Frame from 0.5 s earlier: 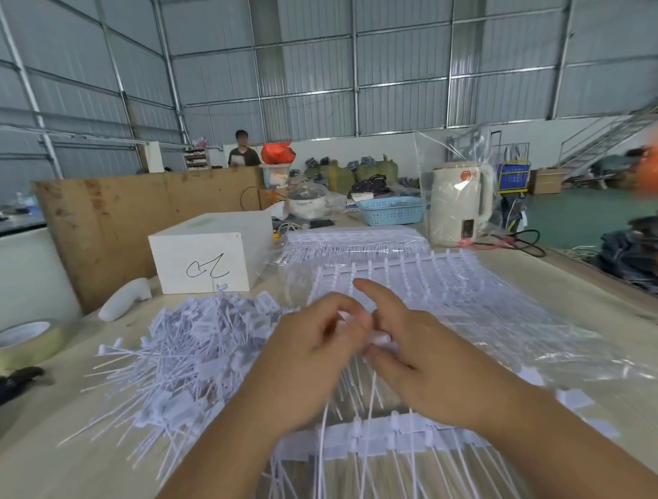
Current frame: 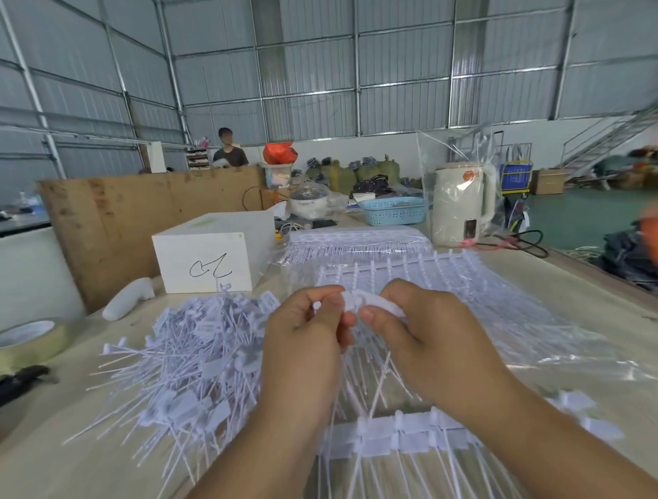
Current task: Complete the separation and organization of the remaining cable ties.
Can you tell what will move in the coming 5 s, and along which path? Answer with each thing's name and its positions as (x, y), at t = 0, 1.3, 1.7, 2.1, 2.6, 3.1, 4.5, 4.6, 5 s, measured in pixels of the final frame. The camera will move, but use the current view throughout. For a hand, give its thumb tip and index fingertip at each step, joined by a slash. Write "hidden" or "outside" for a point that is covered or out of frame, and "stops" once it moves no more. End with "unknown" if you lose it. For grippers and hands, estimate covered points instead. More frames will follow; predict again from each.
strip of white cable ties: (368, 307) (363, 311) (368, 309) (371, 337) (390, 337) (418, 294) (393, 343) (407, 342) (385, 361)
bunch of separated white cable ties: hidden hidden (261, 329) (336, 352) (324, 350) (307, 330) (345, 353) (344, 358) (346, 375)
left hand: (333, 295)/(348, 292) (325, 294)/(335, 295) (264, 297)/(275, 290) (354, 318)/(374, 323) (355, 326)/(372, 321) (310, 294)/(312, 285) (387, 335)/(400, 310) (383, 341)/(397, 327) (395, 336)/(400, 351)
right hand: (364, 308)/(394, 328) (355, 312)/(378, 329) (358, 306)/(379, 324) (358, 340)/(372, 324) (389, 356)/(422, 378) (396, 274)/(419, 314) (365, 321)/(366, 326) (388, 337)/(371, 328) (359, 317)/(375, 259)

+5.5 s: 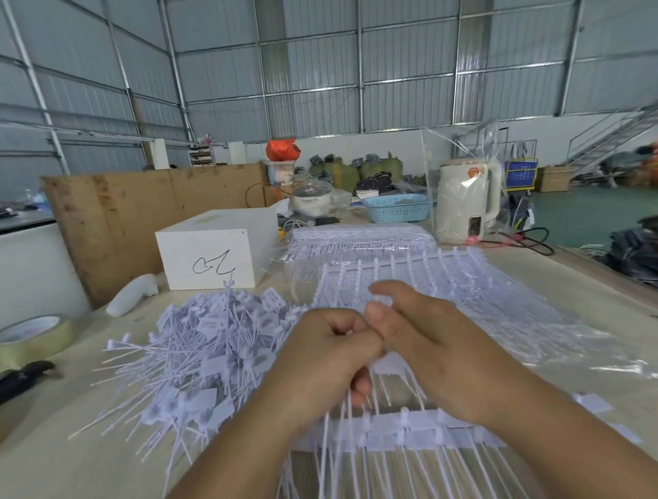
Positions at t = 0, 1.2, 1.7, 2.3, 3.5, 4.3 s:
strip of white cable ties: (389, 362) (391, 299) (389, 338) (355, 321) hidden hidden
bunch of separated white cable ties: (345, 372) (263, 328) (333, 362) (332, 356) (287, 329) (239, 373)
left hand: (383, 350)/(381, 363) (266, 272)/(265, 278) (395, 345)/(387, 332) (343, 318)/(345, 311) (289, 291)/(272, 259) (243, 362)/(255, 335)
right hand: (377, 311)/(363, 291) (374, 298)/(391, 326) (372, 345)/(368, 327) (351, 312)/(344, 317) (260, 388)/(264, 366) (244, 379)/(235, 360)

